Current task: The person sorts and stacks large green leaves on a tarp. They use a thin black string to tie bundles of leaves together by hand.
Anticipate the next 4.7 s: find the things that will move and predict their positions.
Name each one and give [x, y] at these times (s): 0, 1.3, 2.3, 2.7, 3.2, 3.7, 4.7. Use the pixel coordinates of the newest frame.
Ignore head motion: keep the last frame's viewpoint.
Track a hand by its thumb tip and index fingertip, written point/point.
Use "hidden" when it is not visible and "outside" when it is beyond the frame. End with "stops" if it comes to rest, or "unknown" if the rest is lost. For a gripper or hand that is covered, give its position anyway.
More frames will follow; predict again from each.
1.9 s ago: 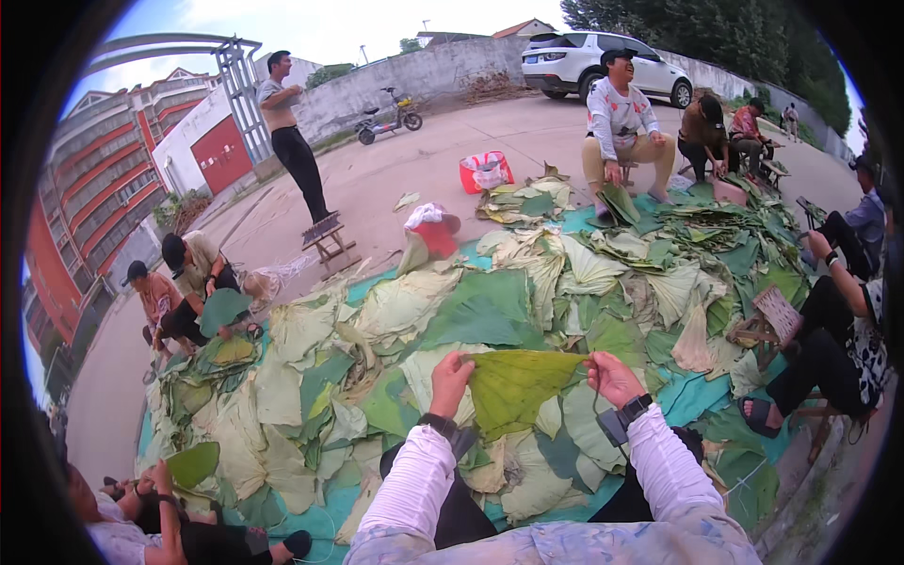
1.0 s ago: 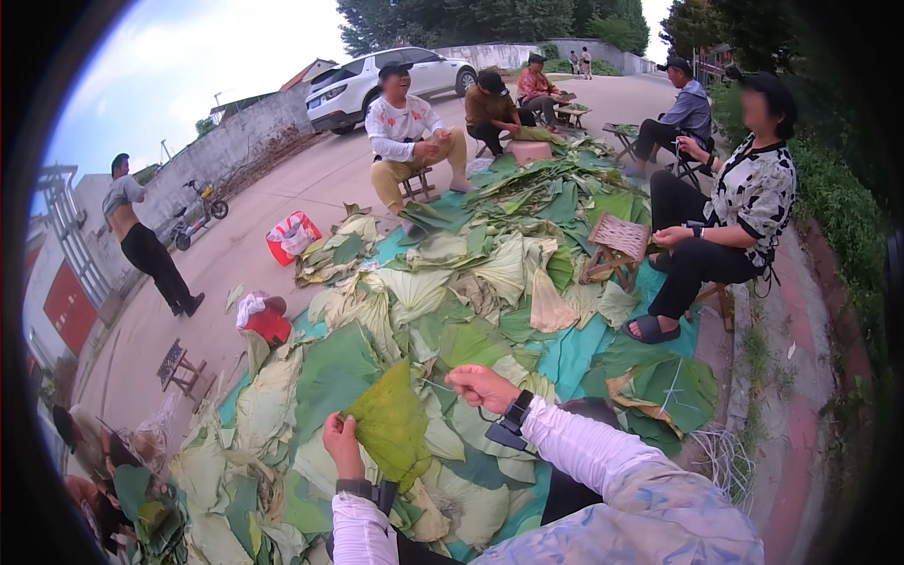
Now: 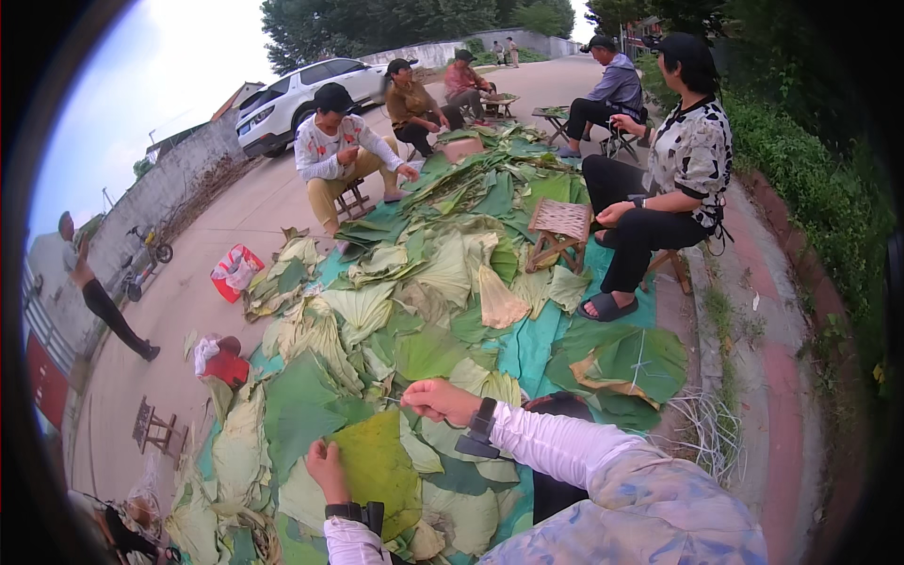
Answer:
yellow-green folded leaf: [379, 469] [353, 461] [402, 467] [379, 451] [370, 459] [394, 467] [404, 485]
thin black string with needle: [408, 405] [436, 426] [386, 439] [392, 446] [376, 440] [373, 447] [381, 448]
left hand: [333, 444]/[331, 446] [323, 454]/[318, 454] [373, 440]/[368, 437] [358, 446]/[353, 442] [347, 446]/[341, 442] [365, 447]/[359, 440] [376, 454]/[376, 447]
right hand: [409, 398]/[407, 403] [403, 401]/[404, 405] [386, 440]/[386, 442] [392, 447]/[394, 450] [378, 439]/[381, 442] [376, 447]/[381, 448] [386, 448]/[394, 448]

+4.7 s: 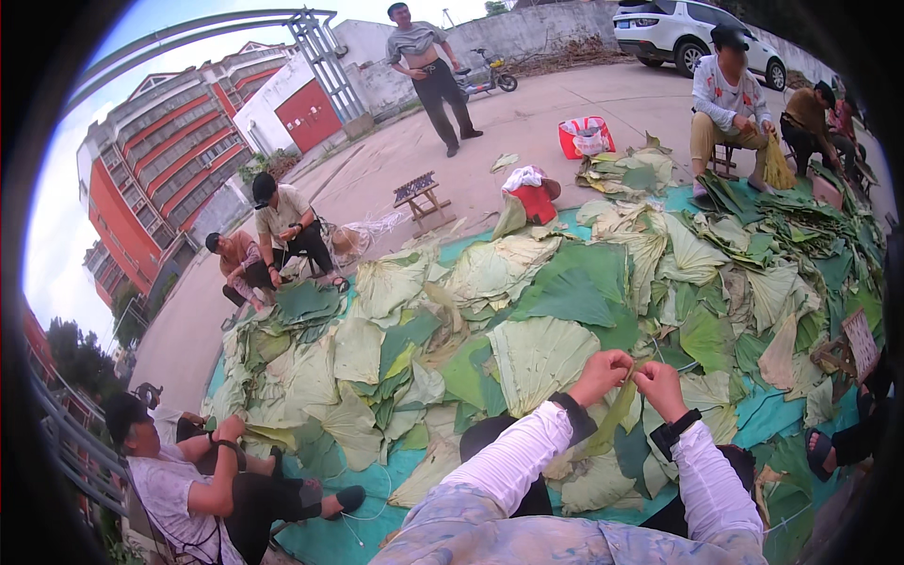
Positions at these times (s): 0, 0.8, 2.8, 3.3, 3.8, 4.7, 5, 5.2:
yellow-green folded leaf: [616, 412] [621, 399] [617, 384] [615, 393] [609, 383] [626, 426] stops
thin black string with needle: [631, 370] [629, 365] [668, 384] [673, 399] [657, 381] [644, 392] stops
left hand: [626, 371]/[630, 365] [623, 367]/[623, 361] [616, 346]/[614, 344] [599, 369]/[599, 367] [606, 353]/[607, 350] [637, 387]/[640, 385] stops

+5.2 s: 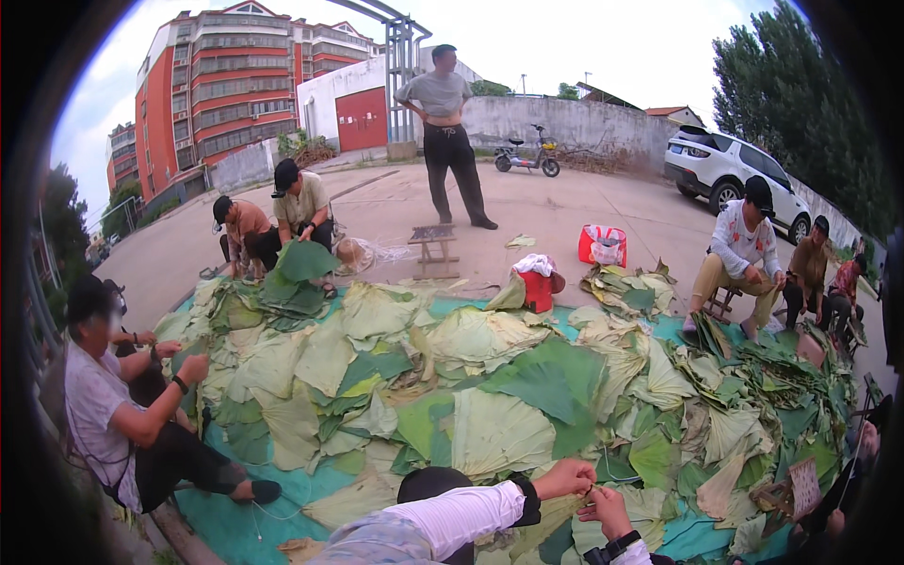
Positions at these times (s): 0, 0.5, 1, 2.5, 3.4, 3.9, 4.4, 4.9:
yellow-green folded leaf: [562, 517] [567, 516] [567, 514] [619, 520] [607, 529] stops
thin black string with needle: [589, 490] [595, 486] [599, 483] [576, 450] [582, 479] [582, 482] [611, 514] [591, 510]
pale fan-shaped leaf: [500, 431] [500, 431] [500, 431] [500, 431] [500, 431] [500, 431] [500, 431] [470, 425]
left hand: [588, 485]/[591, 484] [590, 491]/[596, 482] [594, 483]/[597, 480] [518, 386]/[525, 388] [576, 456]/[580, 462] [581, 476]/[581, 473] [553, 469]/[557, 469] [428, 470]/[427, 467]
right hand: [592, 490]/[586, 493] [594, 489]/[589, 492] [600, 486]/[595, 490] [650, 506]/[650, 503] [595, 483]/[593, 473] [585, 484]/[576, 490] [609, 477]/[601, 480] [592, 474]/[584, 479]

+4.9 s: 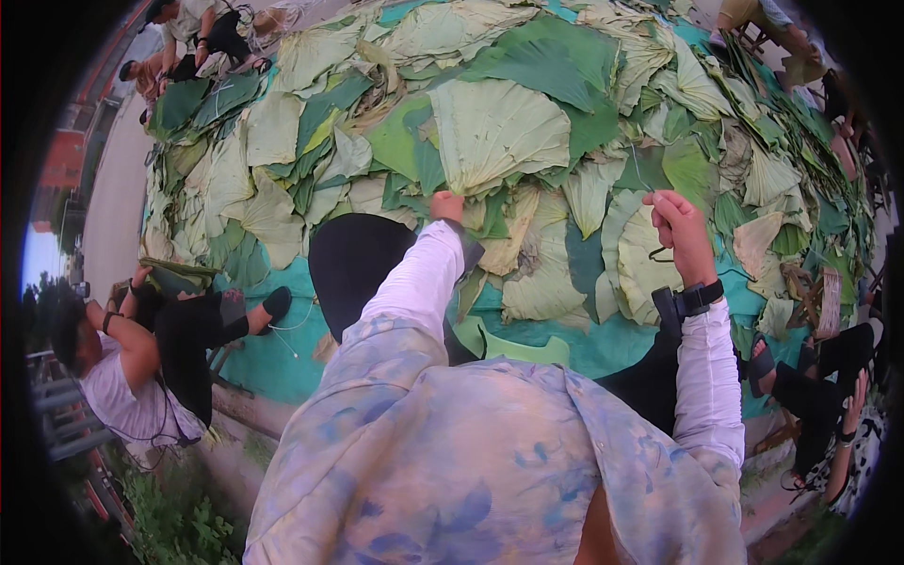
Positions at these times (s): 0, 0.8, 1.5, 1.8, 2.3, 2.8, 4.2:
thin black string with needle: [657, 251] [675, 258] [671, 245] [682, 261] [699, 265] [675, 200] [637, 186]
pale fan-shaped leaf: [494, 134] [524, 142] [507, 135] [542, 140] [551, 138] [696, 239] [678, 270]
left hand: [455, 198]/[453, 195] [495, 194]/[489, 194] [500, 194]/[501, 189] [520, 187]/[519, 182] [535, 145]/[530, 144] [670, 185]/[677, 189] [575, 78]/[584, 82]
right hand: [658, 198]/[647, 203] [683, 221]/[673, 224] [675, 215]/[663, 218] [685, 229]/[674, 231] [704, 223]/[693, 224] [677, 192]/[665, 198] [691, 269]/[686, 260]

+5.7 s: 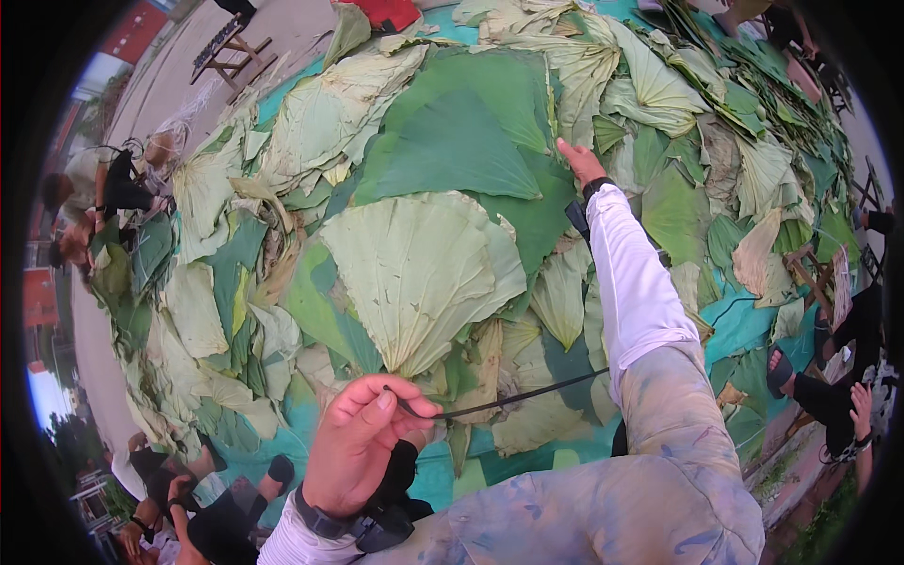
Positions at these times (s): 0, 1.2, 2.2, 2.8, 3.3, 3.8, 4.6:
thin black string with needle: [508, 400] [521, 506] [520, 525] [647, 487] [641, 459] [673, 480] [675, 470]
stack of large green leaves: [473, 141] [485, 128] [422, 234] [431, 224] stops
left hand: [381, 393]/[403, 391] [446, 471]/[483, 460] [513, 503]/[524, 481] [623, 463]/[625, 447] [582, 398]/[586, 385] [456, 303]/[447, 266] [425, 272]/[409, 256]
right hand: [554, 139]/[564, 149] [531, 79]/[548, 71] [464, 322]/[447, 303] [656, 467]/[624, 441] [626, 438]/[623, 434] [688, 447]/[682, 445] [689, 432]/[683, 428]

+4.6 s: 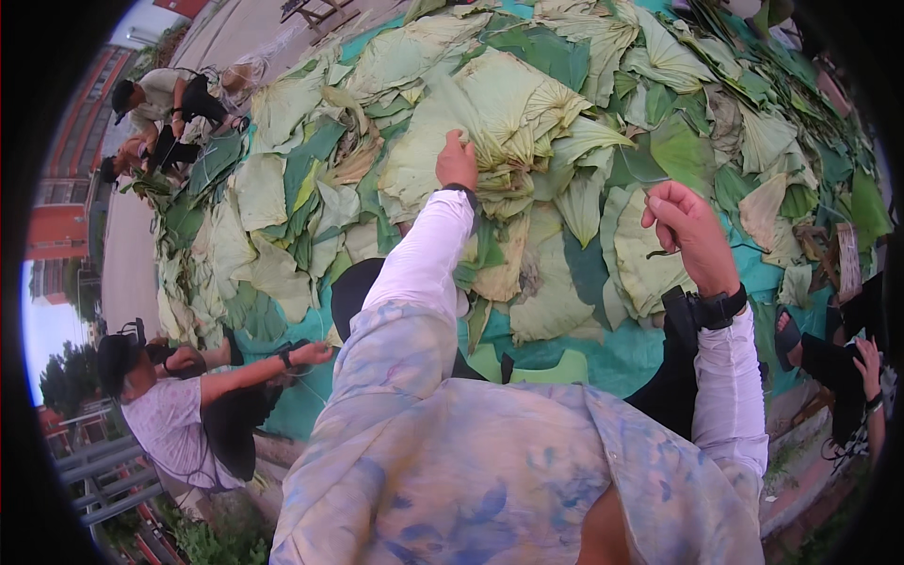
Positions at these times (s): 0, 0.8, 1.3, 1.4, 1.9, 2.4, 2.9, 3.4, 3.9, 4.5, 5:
thin black string with needle: [657, 249] [645, 236] [624, 238] [625, 237] [634, 229] [604, 179] [606, 170] [614, 180] [600, 162] [621, 137] [572, 140]
small dark green folded leaf: [459, 124] [578, 200] [585, 210] [585, 208] [580, 205] [597, 222] [601, 221] [595, 229] [609, 230] [678, 241] [654, 251]
left hand: [469, 145]/[458, 133] [550, 129]/[552, 128] [584, 155]/[586, 149] [584, 157]/[589, 150] [594, 169]/[596, 162] [589, 172]/[588, 174] [590, 171]/[589, 173] [594, 167]/[592, 170] [565, 126]/[568, 131] [463, 81]/[480, 79] [414, 84]/[433, 78]
right hand: [656, 199]/[652, 203] [619, 177]/[619, 179] [598, 173]/[599, 177] [600, 173]/[601, 179] [611, 168]/[612, 178] [606, 187]/[601, 183] [609, 183]/[610, 168] [610, 191]/[609, 173] [631, 188]/[626, 174] [712, 198]/[707, 189] [691, 213]/[685, 202]

